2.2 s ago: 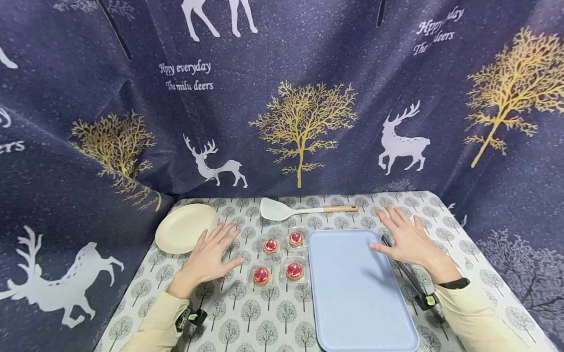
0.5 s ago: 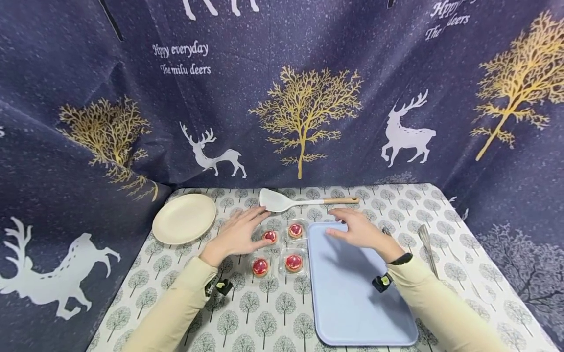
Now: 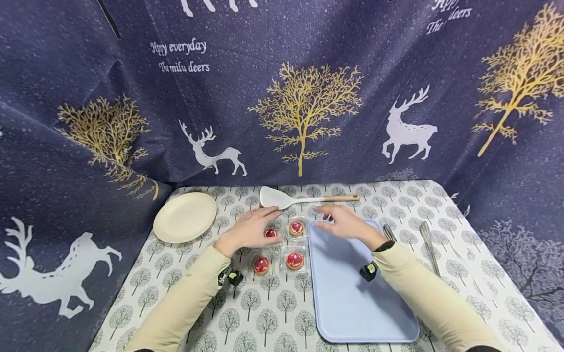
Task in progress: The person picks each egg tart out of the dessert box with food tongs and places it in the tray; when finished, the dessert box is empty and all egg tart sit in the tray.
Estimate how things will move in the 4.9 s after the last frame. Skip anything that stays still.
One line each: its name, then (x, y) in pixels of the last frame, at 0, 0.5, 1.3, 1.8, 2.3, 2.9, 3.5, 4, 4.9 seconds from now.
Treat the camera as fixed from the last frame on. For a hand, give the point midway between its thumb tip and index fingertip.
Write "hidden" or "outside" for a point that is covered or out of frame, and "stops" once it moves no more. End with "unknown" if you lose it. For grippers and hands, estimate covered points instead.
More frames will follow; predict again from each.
left hand: (281, 226) (287, 227) (289, 226) stops
right hand: (313, 217) (307, 216) (301, 216) stops

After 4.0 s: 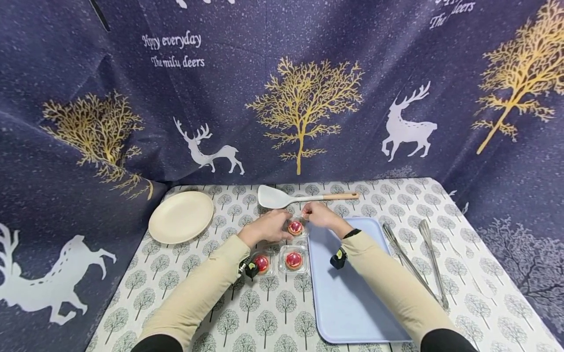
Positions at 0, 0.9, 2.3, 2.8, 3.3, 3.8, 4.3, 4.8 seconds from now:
clear plastic dome lid: (296, 226) (295, 226) (296, 225) (295, 226) (296, 227) (296, 229) (295, 234) (293, 246)
left hand: (292, 226) (292, 227) (292, 226) (293, 229) (294, 230) (295, 232) (295, 234) (293, 247)
right hand: (303, 218) (302, 218) (303, 217) (303, 220) (304, 224) (303, 230) (305, 236) (305, 247)

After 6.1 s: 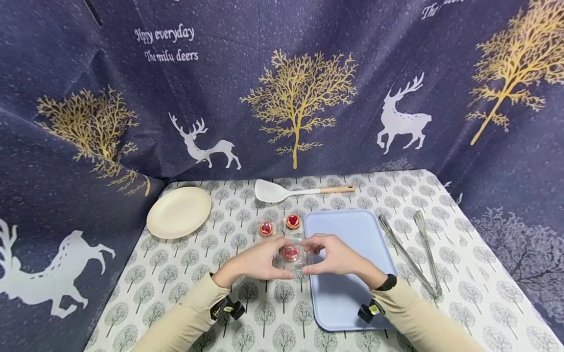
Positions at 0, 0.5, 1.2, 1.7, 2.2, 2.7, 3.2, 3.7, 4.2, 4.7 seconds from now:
clear plastic dome lid: (291, 256) (293, 266) (294, 275) (295, 279) stops
left hand: (294, 260) (292, 269) (291, 277) (292, 281) (292, 283) (292, 283) (291, 285) (292, 268) (295, 252) (294, 247)
right hand: (301, 259) (301, 268) (300, 276) (300, 281) (301, 283) (300, 283) (301, 281) (303, 255) (303, 240) (302, 237)

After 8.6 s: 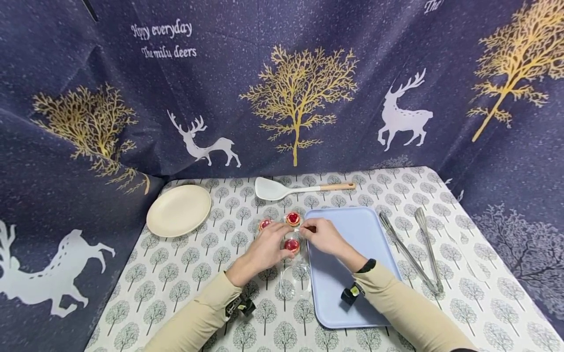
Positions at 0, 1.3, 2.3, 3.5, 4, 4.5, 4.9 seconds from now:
clear plastic dome lid: (293, 243) (293, 243) (295, 246) (296, 259) (296, 268) (297, 279) (298, 290)
left hand: (293, 243) (295, 243) (300, 249) (296, 257) (295, 264) (295, 276) (297, 288)
right hand: (299, 232) (300, 239) (302, 248) (304, 263) (304, 271) (304, 281) (305, 292)

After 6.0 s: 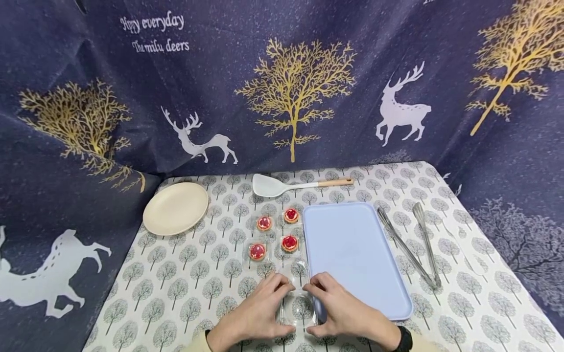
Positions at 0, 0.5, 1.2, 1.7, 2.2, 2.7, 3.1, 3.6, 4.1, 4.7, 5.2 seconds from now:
left hand: (294, 311) (295, 316) (295, 316) (291, 311) (280, 291) (271, 275) (265, 265) (260, 257) (258, 252) stops
right hand: (303, 311) (303, 315) (303, 317) (300, 306) (289, 284) (279, 264) (273, 256) (268, 245) stops

